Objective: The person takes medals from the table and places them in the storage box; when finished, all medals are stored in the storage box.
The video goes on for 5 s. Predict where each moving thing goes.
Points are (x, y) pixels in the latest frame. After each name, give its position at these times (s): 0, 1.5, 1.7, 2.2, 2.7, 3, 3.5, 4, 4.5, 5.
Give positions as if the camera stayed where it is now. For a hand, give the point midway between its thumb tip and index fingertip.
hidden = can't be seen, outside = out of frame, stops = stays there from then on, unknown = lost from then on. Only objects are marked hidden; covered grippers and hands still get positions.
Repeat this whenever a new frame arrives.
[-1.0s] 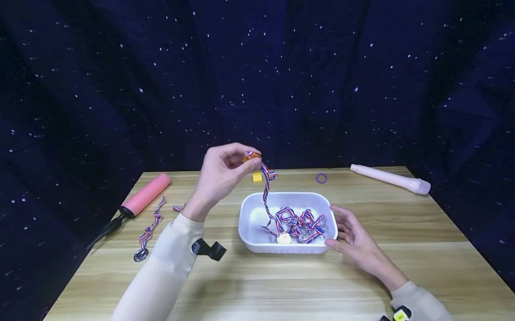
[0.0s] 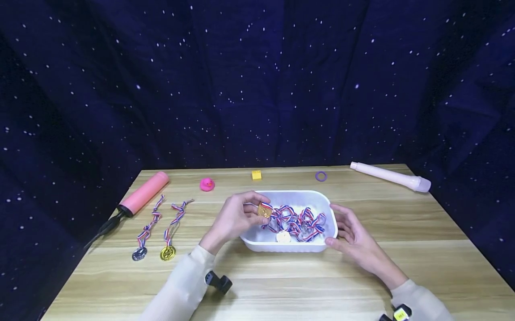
bronze medal with striped ribbon: (264, 211) (267, 235) stops
left hand: (264, 212) (267, 211) (264, 205) (237, 194) (196, 205) (184, 219) (176, 236) (175, 244) (178, 249) (182, 248)

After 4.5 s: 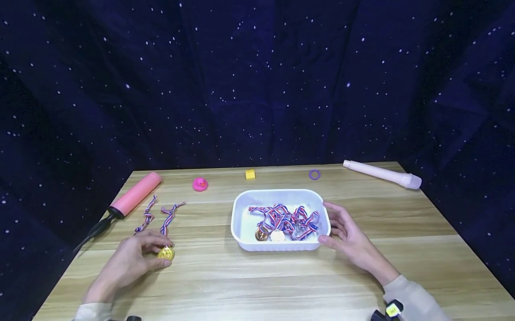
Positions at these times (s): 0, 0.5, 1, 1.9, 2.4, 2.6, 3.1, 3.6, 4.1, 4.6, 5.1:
gold medal with striped ribbon: (166, 254) (170, 252) (174, 249) (178, 228) (183, 204) (186, 194) (200, 173) (223, 166) (236, 170) (252, 186) (257, 207)
left hand: (170, 250) (175, 249) (178, 246) (180, 226) (186, 202) (188, 194) (203, 173) (223, 166) (237, 171) (253, 186) (258, 205)

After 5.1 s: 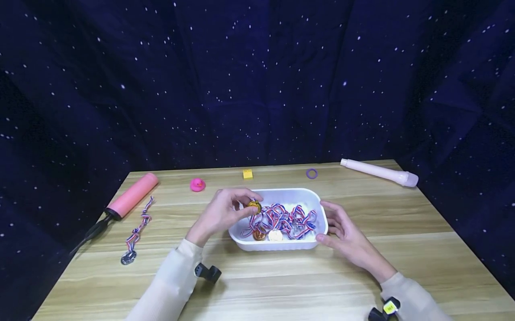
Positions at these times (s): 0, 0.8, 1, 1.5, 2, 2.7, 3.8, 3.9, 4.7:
gold medal with striped ribbon: (254, 207) (250, 237) stops
left hand: (255, 205) (251, 215) (251, 212) (245, 199) (236, 193) (179, 204) (139, 237) (140, 239) (142, 250)

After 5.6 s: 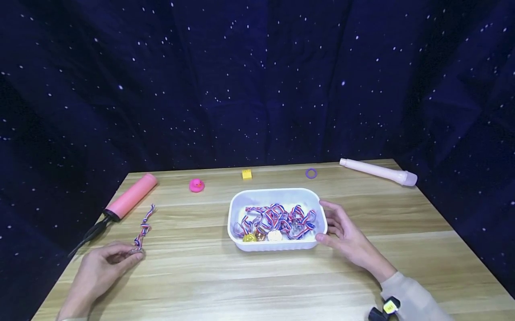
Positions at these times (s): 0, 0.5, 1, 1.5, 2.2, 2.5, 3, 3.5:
silver medal with striped ribbon: (137, 251) (139, 243) (145, 230) (158, 208) (169, 182) (187, 168) (221, 164) (252, 175)
left hand: (141, 251) (141, 245) (147, 229) (161, 210) (173, 185) (188, 171) (221, 168) (251, 179)

